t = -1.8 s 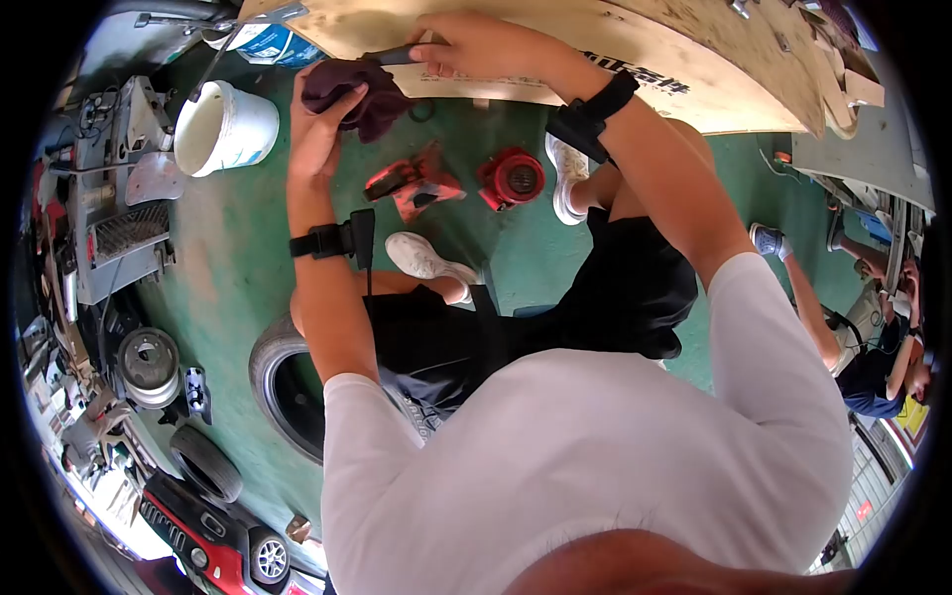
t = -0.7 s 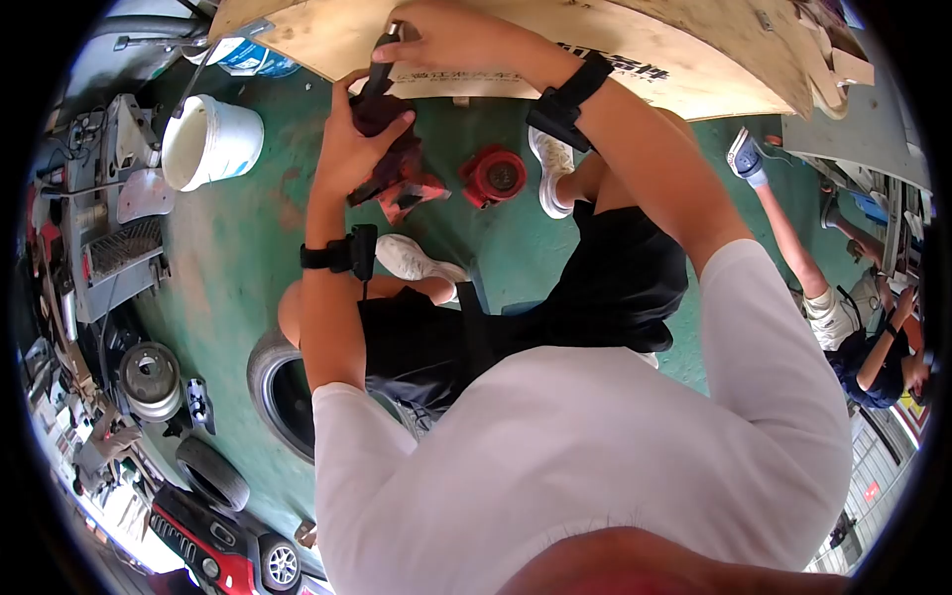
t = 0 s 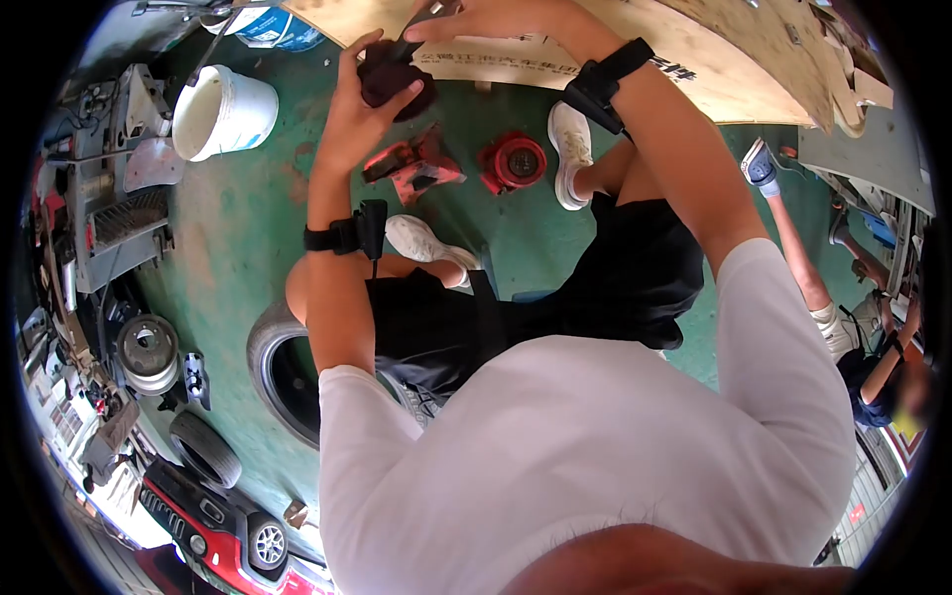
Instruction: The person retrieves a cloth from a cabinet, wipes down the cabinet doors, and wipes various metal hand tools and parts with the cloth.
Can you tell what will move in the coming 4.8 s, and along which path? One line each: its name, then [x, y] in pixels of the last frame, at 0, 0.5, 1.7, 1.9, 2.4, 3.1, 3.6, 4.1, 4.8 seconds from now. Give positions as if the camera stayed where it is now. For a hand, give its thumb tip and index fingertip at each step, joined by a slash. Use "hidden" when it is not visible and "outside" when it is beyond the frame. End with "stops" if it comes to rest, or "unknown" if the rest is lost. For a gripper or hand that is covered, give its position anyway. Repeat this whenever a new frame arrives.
dark maroon cloth: [394, 79] [385, 92] [373, 84] [364, 91] [355, 102] [388, 95] [361, 94] [395, 99] [370, 126]
black-handled screwdriver: [416, 30] [399, 61] [308, 64] [293, 68] [273, 82] [324, 70] [315, 71] [411, 66] [406, 77]
left hand: [419, 83]/[383, 35] [409, 97]/[379, 41] [334, 87]/[305, 38] [303, 92]/[282, 48] [298, 105]/[273, 45] [357, 88]/[306, 37] [307, 81]/[268, 60] [360, 66]/[324, 37] [380, 103]/[357, 71]
right hand: [417, 34]/[421, 32] [409, 69]/[414, 63] [386, 52]/[391, 55] [361, 71]/[370, 92] [354, 63]/[353, 86] [380, 72]/[395, 77] [370, 71]/[382, 77] [435, 69]/[452, 66] [439, 49]/[464, 53]

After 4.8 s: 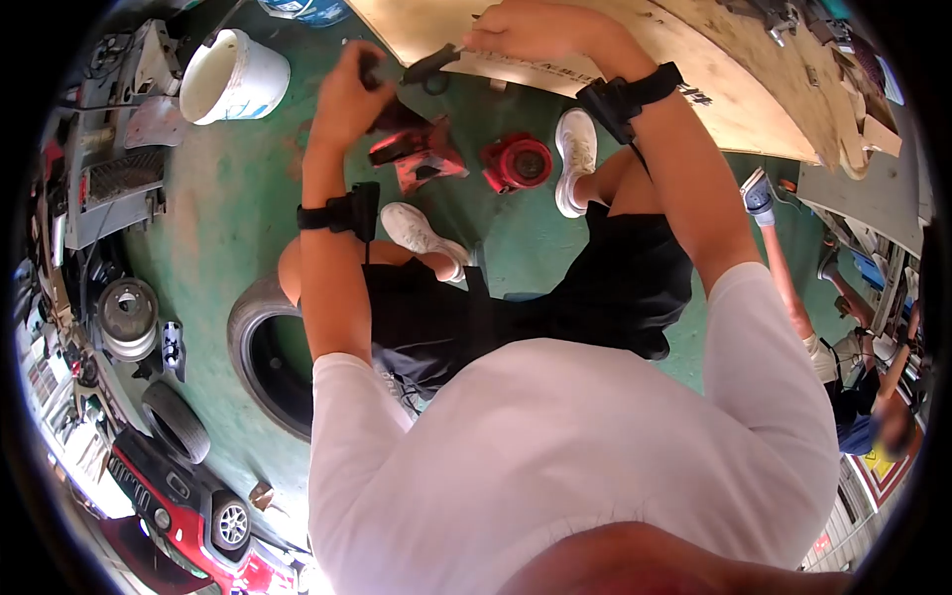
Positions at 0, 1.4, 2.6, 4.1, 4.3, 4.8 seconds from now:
dark maroon cloth: [390, 107] [424, 64] [410, 70] [366, 65] [351, 71] [336, 63]
black-handled screwdriver: [436, 62] hidden hidden hidden hidden [406, 25]
left hand: [403, 86]/[385, 50] [450, 85]/[416, 35] [412, 80]/[397, 39] [367, 68]/[355, 27] [355, 75]/[349, 30] [346, 61]/[320, 30]
right hand: [474, 41]/[496, 48] [429, 31]/[452, 40] [432, 29]/[459, 35] [403, 60]/[434, 61] [399, 58]/[432, 61] [432, 12]/[446, 23]

